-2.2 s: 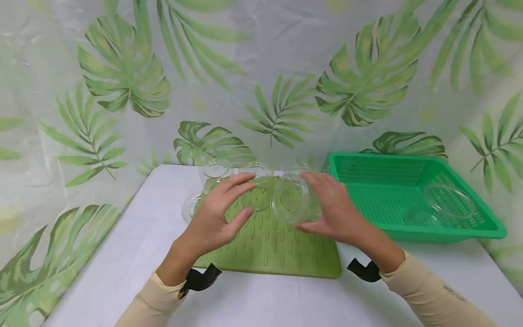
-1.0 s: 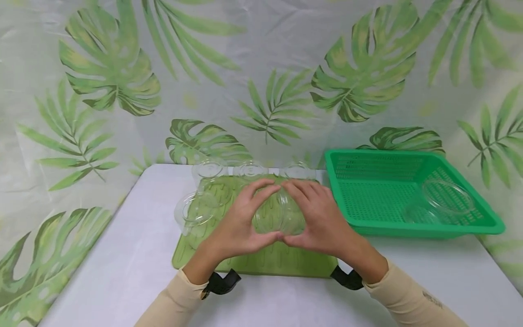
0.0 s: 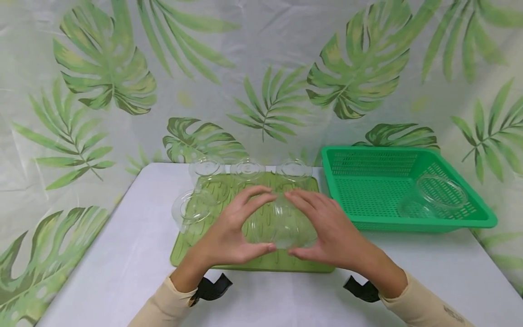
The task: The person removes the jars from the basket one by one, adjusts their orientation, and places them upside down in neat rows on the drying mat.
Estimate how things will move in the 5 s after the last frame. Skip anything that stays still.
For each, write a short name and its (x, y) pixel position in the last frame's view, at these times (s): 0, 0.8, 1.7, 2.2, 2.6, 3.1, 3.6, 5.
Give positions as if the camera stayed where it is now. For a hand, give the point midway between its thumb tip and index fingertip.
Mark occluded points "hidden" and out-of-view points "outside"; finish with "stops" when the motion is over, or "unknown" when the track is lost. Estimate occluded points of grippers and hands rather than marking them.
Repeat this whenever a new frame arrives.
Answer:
clear plastic jar: (286, 223) (287, 214) (289, 210) (297, 212) (301, 213) (308, 215) (336, 206) (316, 210)
left hand: (280, 221) (263, 210) (262, 208) (273, 218) (270, 223) (249, 249) (172, 254) (182, 240)
right hand: (290, 222) (308, 215) (316, 201) (324, 201) (319, 204) (320, 209) (349, 201) (325, 202)

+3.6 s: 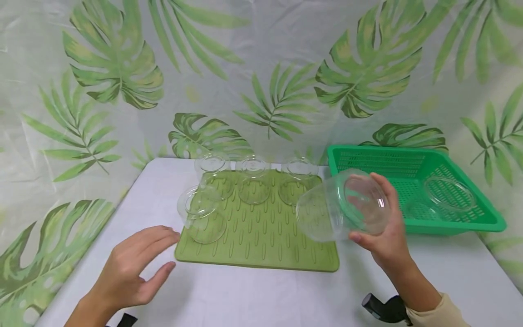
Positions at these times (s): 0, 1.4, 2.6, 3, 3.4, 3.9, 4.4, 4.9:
clear plastic jar: (343, 206) (322, 209) (274, 201) (261, 212) (256, 215) stops
left hand: (179, 250) (187, 236) stops
right hand: (358, 201) (332, 201) (280, 193) (267, 204) (262, 205) stops

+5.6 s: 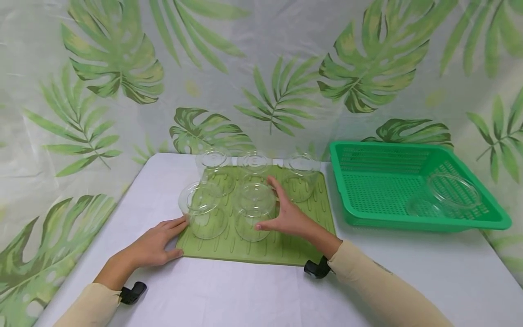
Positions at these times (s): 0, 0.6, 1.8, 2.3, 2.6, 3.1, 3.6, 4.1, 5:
clear plastic jar: (444, 198) (444, 198) (444, 198) (444, 198) (444, 198) (440, 196) (441, 196) (441, 196) (445, 171)
right hand: (264, 199) (296, 192) (411, 166) (437, 174) (447, 180) (450, 187) (452, 191) (452, 189) (451, 163)

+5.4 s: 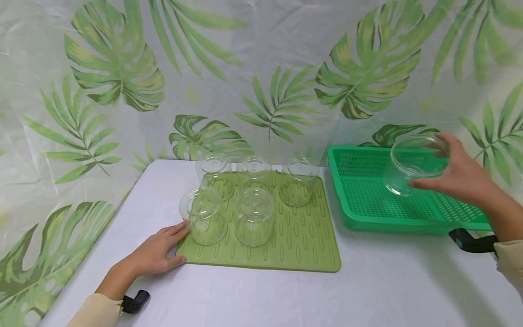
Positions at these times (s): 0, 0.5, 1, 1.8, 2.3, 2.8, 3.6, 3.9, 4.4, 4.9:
clear plastic jar: (417, 165) (383, 164) (351, 171) (323, 181) (317, 183) (314, 186) (306, 186) (300, 187) (295, 190) (295, 195)
right hand: (422, 157) (387, 160) (354, 168) (329, 181) (323, 183) (319, 185) (310, 186) (306, 187) (300, 190) (297, 196)

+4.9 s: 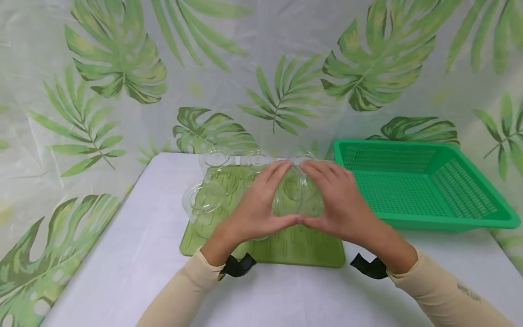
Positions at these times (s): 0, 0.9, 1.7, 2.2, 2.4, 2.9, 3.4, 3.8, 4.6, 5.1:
clear plastic jar: (299, 192) (302, 197) (308, 198) (311, 194) (313, 192) (317, 189) (337, 188) (352, 188) (358, 194) (355, 193)
left hand: (301, 189) (301, 196) (296, 197) (291, 192) (289, 188) (288, 191) (265, 203) (220, 208) (192, 213) (181, 206)
right hand: (302, 192) (307, 199) (322, 199) (331, 191) (331, 185) (335, 184) (358, 182) (374, 186) (375, 193) (370, 193)

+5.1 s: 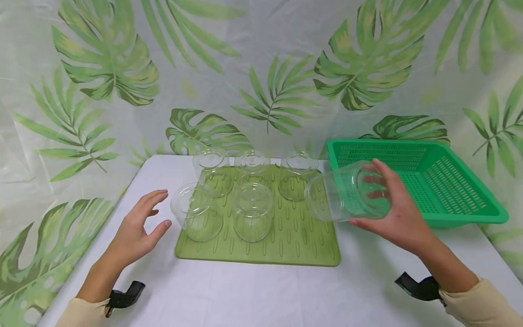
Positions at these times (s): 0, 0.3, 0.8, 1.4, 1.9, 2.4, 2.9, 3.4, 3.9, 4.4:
clear plastic jar: (348, 192) (342, 194) (336, 195) (324, 200) (314, 203) (313, 203) (307, 211) (303, 214) stops
left hand: (174, 208) (180, 222) (185, 234) (188, 237) stops
right hand: (362, 191) (353, 192) (344, 192) (331, 193) (321, 195) (320, 195) (312, 203) (307, 206) (307, 206) (330, 200)

